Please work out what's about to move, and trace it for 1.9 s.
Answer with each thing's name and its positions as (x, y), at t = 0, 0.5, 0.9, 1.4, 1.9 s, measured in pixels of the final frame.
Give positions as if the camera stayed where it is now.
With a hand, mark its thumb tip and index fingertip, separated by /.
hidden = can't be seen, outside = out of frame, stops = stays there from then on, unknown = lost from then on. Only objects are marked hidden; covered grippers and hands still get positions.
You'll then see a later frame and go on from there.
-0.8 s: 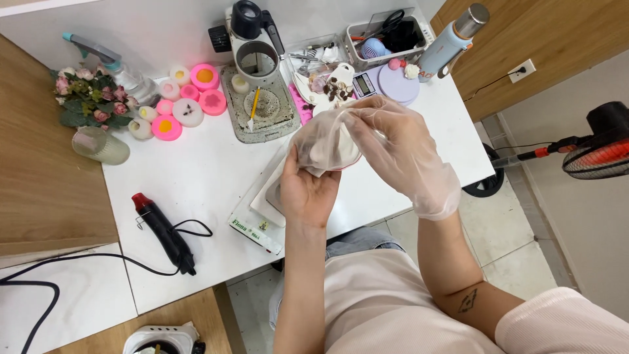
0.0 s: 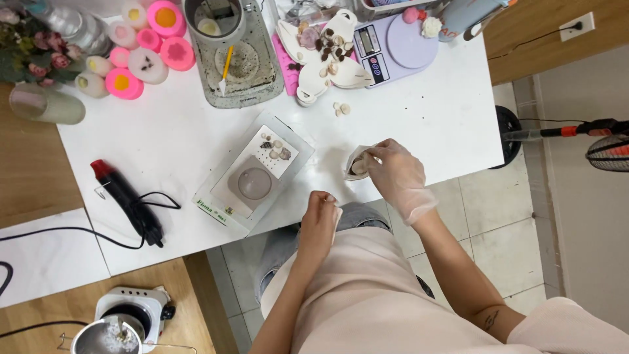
small clear plastic bag of seashells: (359, 164) (329, 174) (327, 180) (321, 178) (320, 184)
left hand: (329, 201)/(329, 198) (318, 205)/(321, 185) (316, 202)/(318, 193) (314, 199)/(310, 188) (317, 208)/(313, 196)
right hand: (368, 155)/(370, 154) (332, 180)/(331, 172) (337, 179)/(330, 171) (372, 149)/(372, 148) (352, 130)/(350, 110)

